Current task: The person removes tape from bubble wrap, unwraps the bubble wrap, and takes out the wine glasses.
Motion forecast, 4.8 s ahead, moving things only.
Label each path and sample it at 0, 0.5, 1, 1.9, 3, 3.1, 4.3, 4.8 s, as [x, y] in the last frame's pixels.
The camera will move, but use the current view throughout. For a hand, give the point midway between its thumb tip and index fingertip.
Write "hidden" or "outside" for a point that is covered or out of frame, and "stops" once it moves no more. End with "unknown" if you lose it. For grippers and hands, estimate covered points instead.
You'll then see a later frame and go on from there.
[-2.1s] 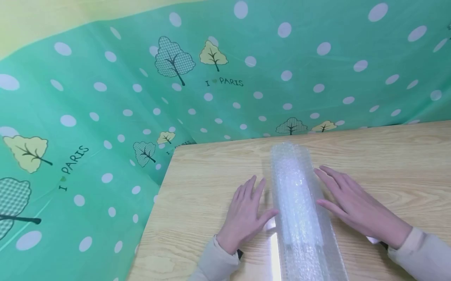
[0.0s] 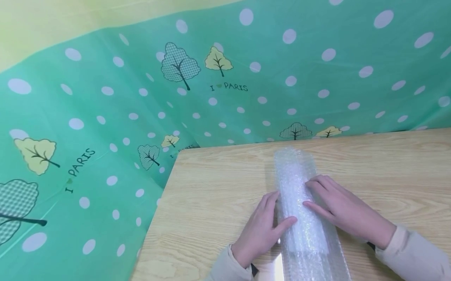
left hand: [285, 204] [286, 204] [287, 204] [286, 204] [286, 204] [286, 204] [301, 210] [294, 207]

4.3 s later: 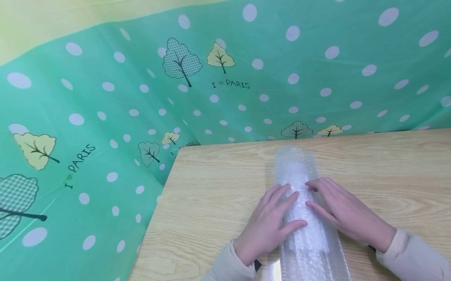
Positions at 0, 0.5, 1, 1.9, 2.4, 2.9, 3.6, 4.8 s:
left hand: [302, 208] [295, 206] [290, 201] unknown
right hand: [306, 196] [308, 193] [307, 191] [305, 203] [306, 201] [313, 200] [323, 202] [341, 203]

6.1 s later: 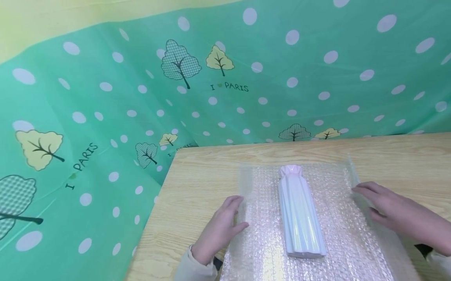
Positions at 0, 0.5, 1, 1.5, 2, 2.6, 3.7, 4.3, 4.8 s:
left hand: [243, 212] [238, 212] [234, 212] [233, 210] [223, 204] [234, 198] [266, 192] [282, 200] [287, 203]
right hand: [361, 202] [366, 204] [370, 205] [376, 203] [376, 196] [356, 191] [319, 184] [310, 193] [304, 197]

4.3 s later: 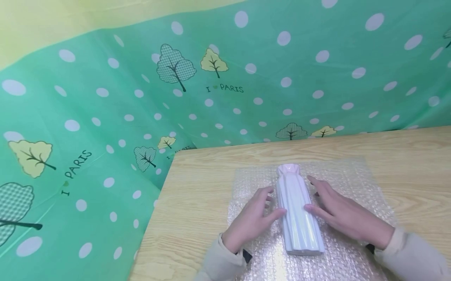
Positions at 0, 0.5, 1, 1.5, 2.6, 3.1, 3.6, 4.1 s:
pastel ribbed vase: [298, 209] [298, 210] [298, 210] [297, 209] [297, 203] [297, 199] [297, 195] [297, 190]
right hand: [307, 191] [301, 195] [299, 196] [301, 198] [304, 194] [304, 193] [308, 192] [310, 195]

